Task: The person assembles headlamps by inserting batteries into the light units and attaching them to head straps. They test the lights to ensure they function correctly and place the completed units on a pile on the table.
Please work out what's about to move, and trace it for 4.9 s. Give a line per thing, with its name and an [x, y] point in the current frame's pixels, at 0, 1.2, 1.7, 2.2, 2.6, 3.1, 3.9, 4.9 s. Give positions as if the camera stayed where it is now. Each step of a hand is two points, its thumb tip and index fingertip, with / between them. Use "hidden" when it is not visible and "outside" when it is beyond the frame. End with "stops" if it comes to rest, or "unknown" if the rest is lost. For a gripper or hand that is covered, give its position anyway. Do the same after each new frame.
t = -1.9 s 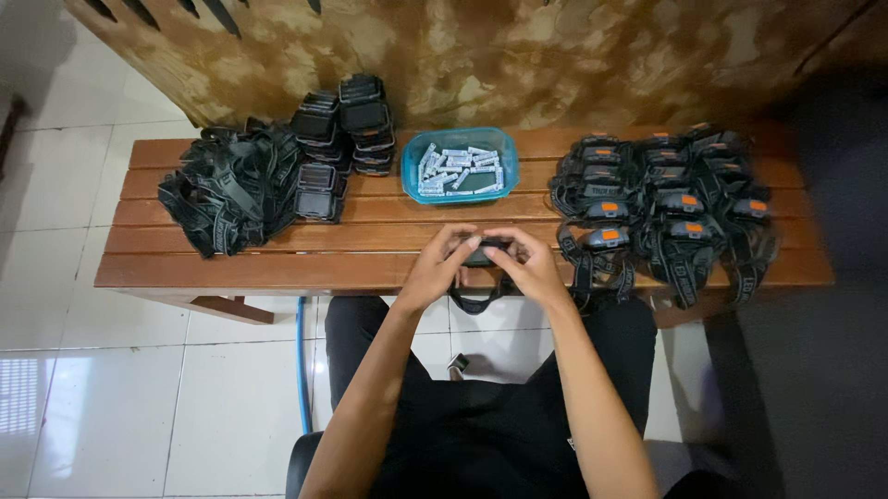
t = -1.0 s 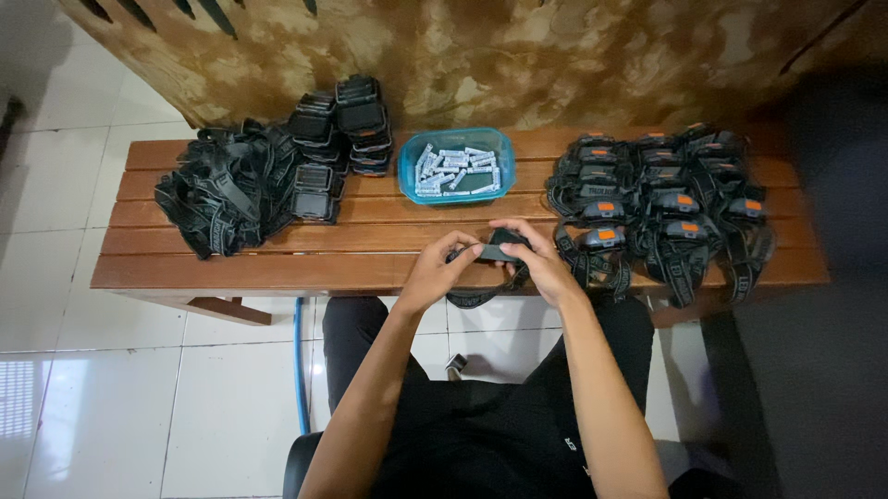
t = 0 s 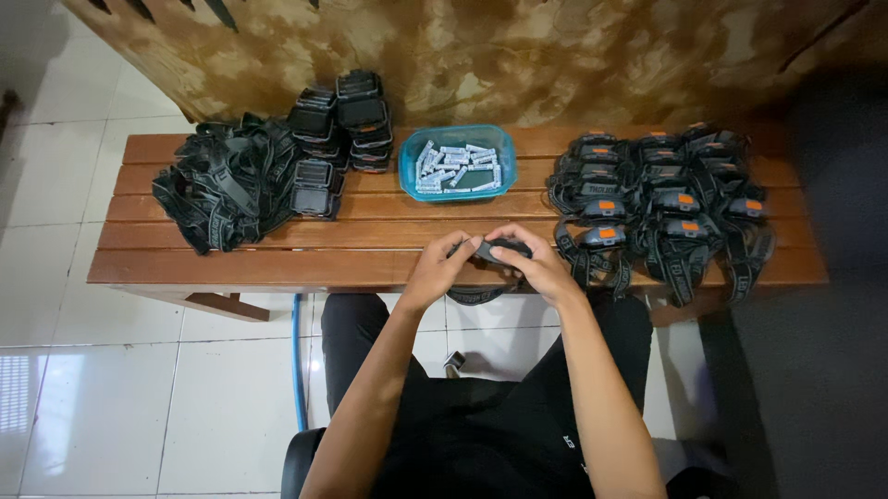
headlamp with orange button and strap: [499, 252] [506, 249] [513, 243] [513, 234] [509, 230] [512, 229] [509, 232] [503, 237]
left hand: [480, 238]/[480, 254] [479, 246]/[476, 234] [443, 235]/[433, 216] [408, 242]/[406, 230] [417, 251]/[408, 227] [465, 268]/[464, 252] [471, 274]/[469, 258] [469, 260]/[467, 261]
right hand: [492, 251]/[491, 239] [511, 235]/[502, 225] [516, 236]/[520, 217] [501, 236]/[519, 213] [493, 230]/[509, 210] [505, 235]/[520, 211] [502, 243]/[508, 217] [491, 250]/[479, 240]

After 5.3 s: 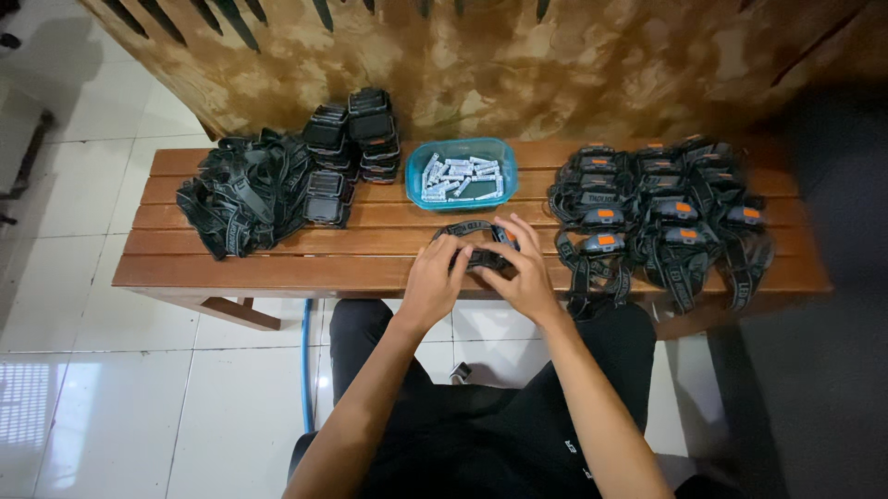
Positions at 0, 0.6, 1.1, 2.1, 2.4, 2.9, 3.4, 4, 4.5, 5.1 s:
headlamp with orange button and strap: [505, 240] [509, 236] [498, 234] [498, 239] [499, 241] [497, 259] [499, 245] [466, 251] [476, 230] [482, 229]
left hand: [470, 250]/[469, 256] [433, 247]/[435, 258] [476, 291]/[468, 267] [436, 284]/[431, 260] [434, 279]/[424, 257] [451, 264]/[444, 251] [490, 337]/[485, 280] [458, 246]/[453, 238] [470, 231]/[466, 220] [476, 236]/[474, 228]
right hand: [476, 266]/[479, 246] [479, 262]/[483, 241] [476, 264]/[477, 244] [481, 263]/[494, 257] [485, 265]/[496, 260] [493, 266]/[496, 257] [504, 254]/[500, 238] [487, 287]/[482, 228] [480, 223]/[475, 228] [491, 225]/[485, 227]

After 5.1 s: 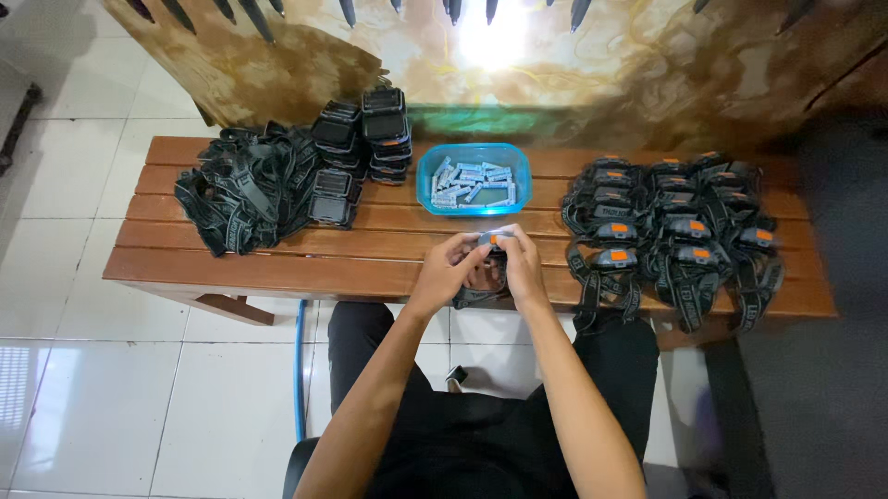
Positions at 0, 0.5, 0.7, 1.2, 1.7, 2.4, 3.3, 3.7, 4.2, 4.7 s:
headlamp with orange button and strap: [494, 241] [496, 243] [498, 243] [497, 245] [498, 246] [498, 247] [500, 248] [501, 241] [519, 267] [823, 302]
left hand: [490, 250]/[487, 240] [490, 253]/[486, 240] [491, 252]/[488, 236] [488, 253]/[485, 238] [490, 254]/[486, 238] [489, 255]/[483, 239] [487, 253]/[484, 240] [481, 248]/[478, 235] [493, 269]/[489, 252] [463, 248]/[477, 248]
right hand: [502, 236]/[496, 238] [499, 237]/[496, 241] [499, 238]/[494, 241] [499, 239]/[497, 240] [500, 240]/[497, 243] [502, 240]/[497, 241] [497, 243]/[496, 241] [500, 254]/[512, 221] [495, 277]/[528, 237] [835, 254]/[834, 274]

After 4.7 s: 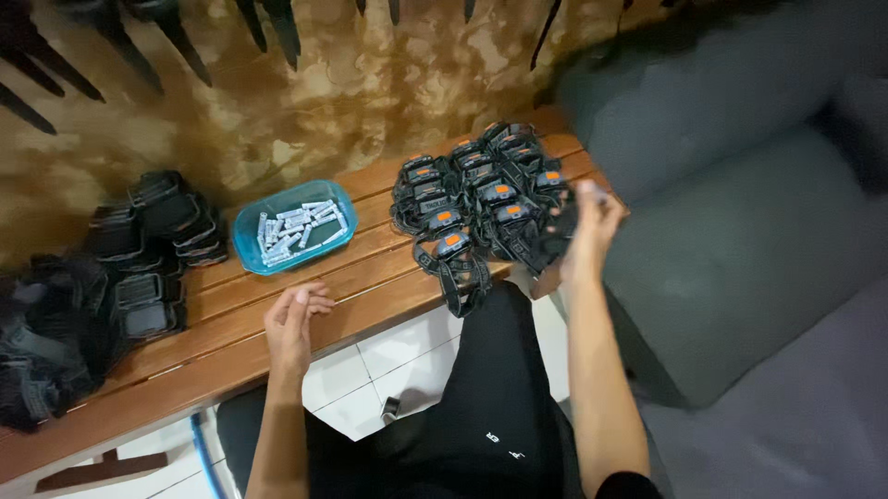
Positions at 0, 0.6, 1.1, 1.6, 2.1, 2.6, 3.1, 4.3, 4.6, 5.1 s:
headlamp with orange button and strap: [580, 211] [565, 192] [567, 198] [562, 193] [545, 200] [522, 208] stops
black light unit with open cover: [165, 202] [165, 202] [165, 202] [165, 202] [165, 202] [165, 202] [165, 202] [165, 202] [163, 196] [272, 274]
left hand: [301, 291]/[319, 285] [306, 288]/[321, 282] [309, 288]/[323, 283] [309, 286]/[322, 283] [325, 284]/[331, 284] [330, 295]/[330, 279] [329, 298]/[332, 287] [159, 254]/[77, 258] [187, 205]/[120, 210] [268, 304]/[226, 272]
right hand: [573, 171]/[588, 185] [539, 199]/[577, 184] [548, 200]/[582, 189] [553, 200]/[576, 190] [513, 193]/[522, 191] [334, 292]/[322, 261] [343, 296]/[331, 263] [331, 295]/[330, 267] [332, 295]/[332, 267] [338, 278]/[339, 264]

